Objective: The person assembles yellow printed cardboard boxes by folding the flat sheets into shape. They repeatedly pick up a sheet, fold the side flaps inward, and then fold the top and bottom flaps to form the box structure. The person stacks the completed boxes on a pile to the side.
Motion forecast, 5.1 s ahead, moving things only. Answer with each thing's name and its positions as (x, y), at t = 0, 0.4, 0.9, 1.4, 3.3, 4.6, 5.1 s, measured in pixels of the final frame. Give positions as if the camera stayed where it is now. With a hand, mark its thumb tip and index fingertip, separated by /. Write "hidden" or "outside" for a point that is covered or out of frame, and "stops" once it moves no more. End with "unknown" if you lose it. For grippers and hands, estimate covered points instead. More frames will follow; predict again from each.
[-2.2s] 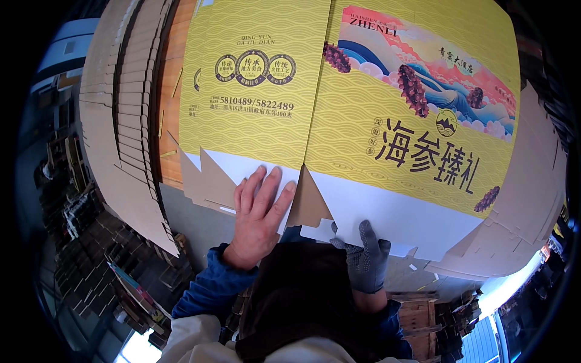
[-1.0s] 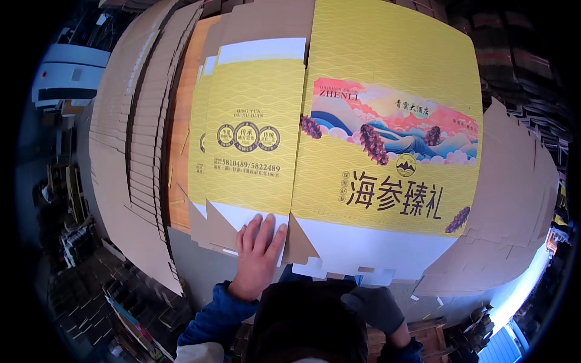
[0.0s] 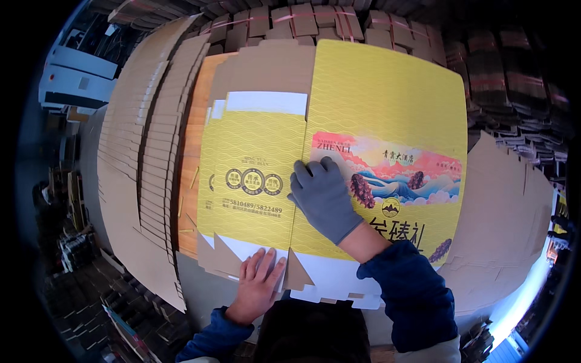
yellow printed folded box: (340, 177) (347, 167) (341, 175) (338, 169) (343, 53) stops
yellow printed cardboard sheet: (499, 222) (499, 222) (499, 222) (499, 222) hidden (441, 337) (451, 186)
yellow printed cardboard sheet: (123, 200) (123, 200) (123, 200) (123, 200) (123, 200) (70, 299) (314, 206)
left hand: (276, 283)/(283, 261) (267, 215)/(263, 193) (274, 225)/(271, 201) (266, 220)/(263, 197) (216, 261)/(200, 264) unknown
right hand: (294, 194)/(298, 179) (255, 196)/(254, 173) (276, 103)/(279, 78) (252, 217)/(255, 186) unknown

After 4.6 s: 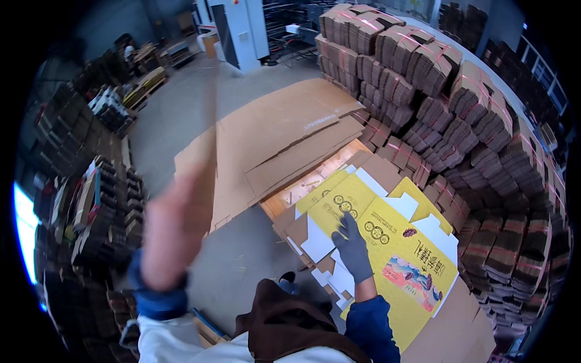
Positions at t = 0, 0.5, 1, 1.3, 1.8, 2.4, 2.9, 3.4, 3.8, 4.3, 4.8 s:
yellow printed cardboard sheet: (404, 268) (414, 271) (414, 271) (414, 271) (385, 264) (391, 264) stops
yellow printed cardboard sheet: (211, 136) (354, 232) (342, 229) (315, 221) (307, 217) (307, 213) (308, 221) stops
left hand: (200, 207)/(206, 174) (275, 219)/(275, 219) (289, 223)/(299, 210) (266, 220)/(277, 212) (312, 284)/(313, 263) (323, 273)/(320, 269) (322, 274)/(323, 264) (324, 275)/(327, 265) (322, 276)/(327, 265) (323, 276)/(328, 265) (327, 274)/(330, 263)
right hand: (331, 233)/(344, 215) (389, 282)/(387, 277) (360, 265)/(357, 258) (341, 260)/(346, 265) (377, 200)/(384, 199) (384, 204)/(390, 206) (376, 204)/(387, 204) stops

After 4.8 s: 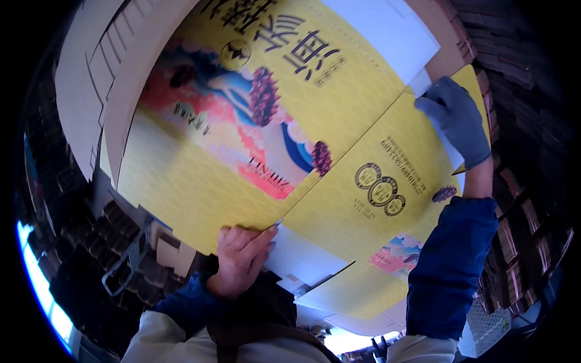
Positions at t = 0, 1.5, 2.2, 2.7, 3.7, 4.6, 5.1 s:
yellow printed cardboard sheet: (395, 213) (391, 209) (440, 247) (449, 254) (411, 237) (422, 319) (413, 262)
yellow printed cardboard sheet: (241, 109) (238, 104) (256, 104) (257, 104) (235, 119) hidden (327, 145)
left hand: (267, 249)/(273, 233) (267, 234)/(285, 211) (250, 151)/(253, 130) (254, 144)/(259, 123) (126, 164)/(137, 149) unknown
right hand: (419, 104)/(429, 104) (412, 95)/(426, 88) (290, 121)/(316, 83) (359, 40)/(387, 11) (287, 284)/(319, 277) outside/(496, 360) (425, 287)/(431, 290)

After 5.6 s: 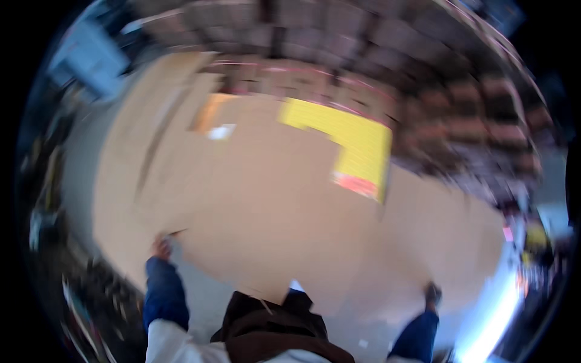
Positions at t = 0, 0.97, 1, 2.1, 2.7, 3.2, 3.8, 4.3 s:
yellow printed cardboard sheet: (418, 240) (406, 260) (411, 258) (317, 228) (317, 230) (320, 230) (320, 230) (319, 221)
yellow printed cardboard sheet: (259, 200) (253, 207) (256, 208) (234, 212) stops
left hand: (156, 236)/(159, 235) (161, 230)/(159, 223) (166, 233)/(164, 225) (224, 271)/(236, 260) (221, 274)/(237, 260) (222, 274)/(240, 262) (224, 274)/(241, 263) (229, 274)/(241, 263)
right hand: (426, 285)/(424, 290) (466, 306)/(464, 283) (457, 307)/(457, 280) (296, 304)/(294, 303) (282, 296)/(277, 293) (282, 296)/(278, 292) (282, 295)/(277, 292) (281, 290)/(287, 283)

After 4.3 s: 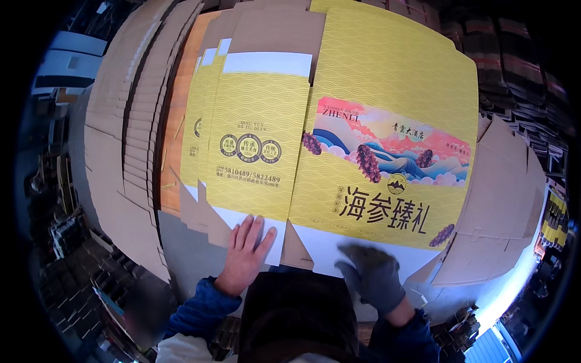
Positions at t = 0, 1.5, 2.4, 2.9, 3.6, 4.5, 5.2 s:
yellow printed cardboard sheet: (386, 154) (400, 134) (378, 150) (372, 135) (391, 130) (395, 130) (382, 146)
yellow printed cardboard sheet: (251, 159) (290, 105) (291, 102) (293, 102) (235, 103) (249, 133) (244, 126)
left hand: (258, 249)/(273, 231) (290, 62)/(288, 57) (304, 55)/(294, 62) (311, 61)/(299, 65) (302, 68)/(295, 64) (259, 167)/(259, 140) (257, 157)/(257, 129)
right hand: (334, 270)/(343, 258) (302, 156)/(301, 129) (358, 19)/(373, 21) (356, 19)/(371, 20) (310, 128)/(305, 111) (271, 101)/(278, 73) (252, 176)/(255, 145)

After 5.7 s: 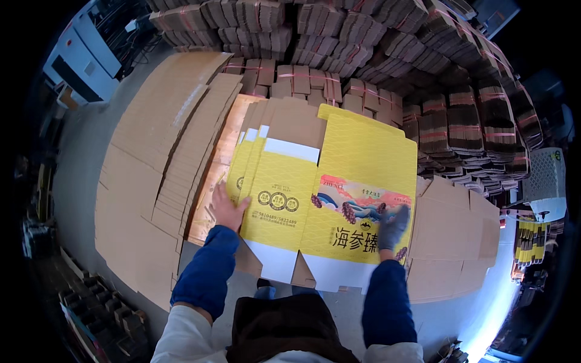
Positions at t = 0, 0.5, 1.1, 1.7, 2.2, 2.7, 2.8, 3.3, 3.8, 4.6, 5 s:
yellow printed cardboard sheet: (363, 200) (329, 193) (322, 188) (322, 188) (322, 188) (322, 188) (322, 188) (322, 188) (322, 188) (322, 188) hidden
yellow printed cardboard sheet: (277, 200) (249, 188) (255, 192) (255, 192) (255, 192) (255, 192) (255, 192) (255, 192) (255, 192) hidden hidden
yellow printed cardboard sheet: (454, 236) (454, 236) (457, 241) (457, 242) (450, 239) (485, 232) (505, 210) (388, 205) (373, 202) (323, 314) (323, 314)
yellow printed cardboard sheet: (132, 222) (132, 222) (132, 222) (132, 222) (132, 222) (132, 222) (132, 222) (143, 230) (142, 236) (101, 158) (248, 191)
left hand: (248, 199)/(229, 184) (229, 196)/(223, 188) (396, 245)/(398, 237) (383, 236)/(379, 231) (402, 237)/(397, 226) (261, 209)/(245, 197) (213, 204)/(198, 199) (168, 281)/(160, 290) (164, 308)/(164, 308) (161, 285)/(174, 260) (188, 255)/(178, 239)
right hand: (379, 212)/(397, 207) (370, 213)/(386, 210) (443, 263)/(451, 263) (464, 264)/(467, 268) (469, 274)/(476, 267) (540, 267)/(546, 259) (543, 245)/(549, 233) (342, 238)/(340, 213) (295, 254)/(299, 223) (291, 234)/(301, 204) (380, 248)/(377, 230)

